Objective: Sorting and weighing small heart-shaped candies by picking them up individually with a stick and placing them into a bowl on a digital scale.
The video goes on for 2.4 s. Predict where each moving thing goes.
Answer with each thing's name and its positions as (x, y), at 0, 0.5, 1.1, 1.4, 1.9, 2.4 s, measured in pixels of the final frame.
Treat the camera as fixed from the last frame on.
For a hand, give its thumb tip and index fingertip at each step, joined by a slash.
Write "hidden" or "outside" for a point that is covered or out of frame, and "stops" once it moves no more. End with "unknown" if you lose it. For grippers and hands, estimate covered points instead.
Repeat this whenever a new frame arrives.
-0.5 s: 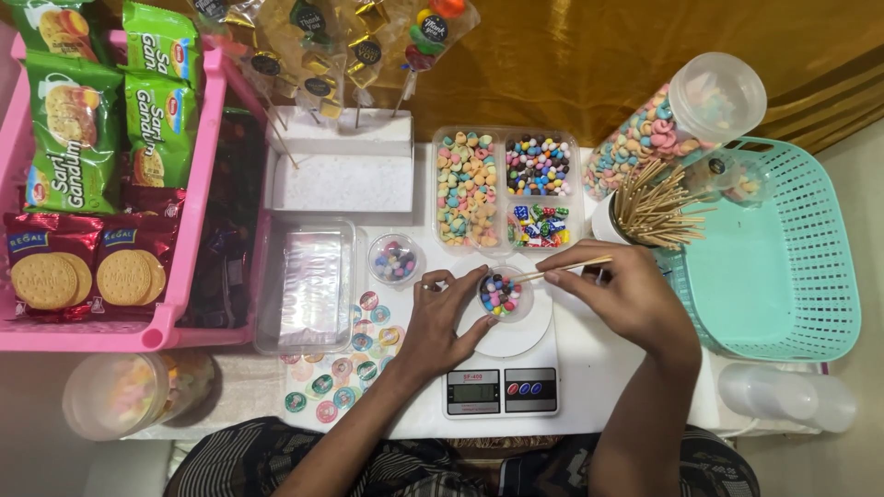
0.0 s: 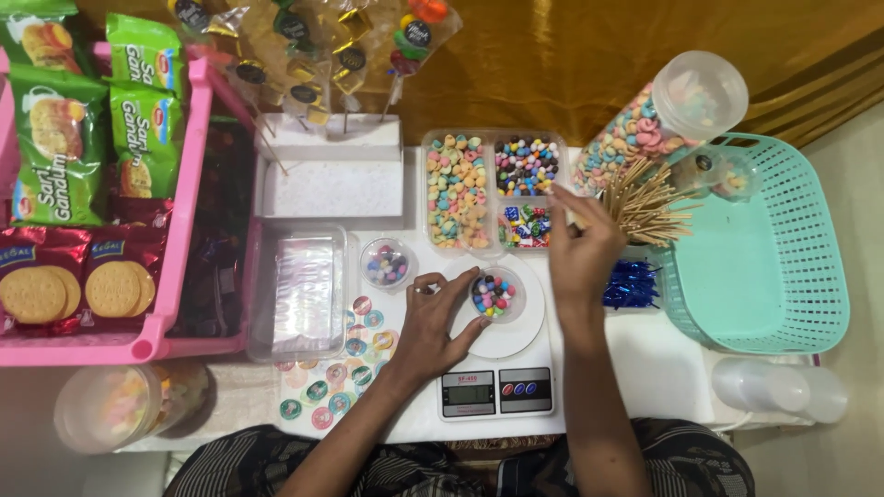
wooden candy-picking sticks: (566, 211) (569, 216) (580, 215) (578, 279) (585, 243) (561, 212)
right hand: (550, 200)/(548, 185) (554, 203)/(556, 190) (566, 202)/(564, 187) (548, 291)/(533, 281) (555, 248)/(548, 237) (550, 204)/(551, 188)

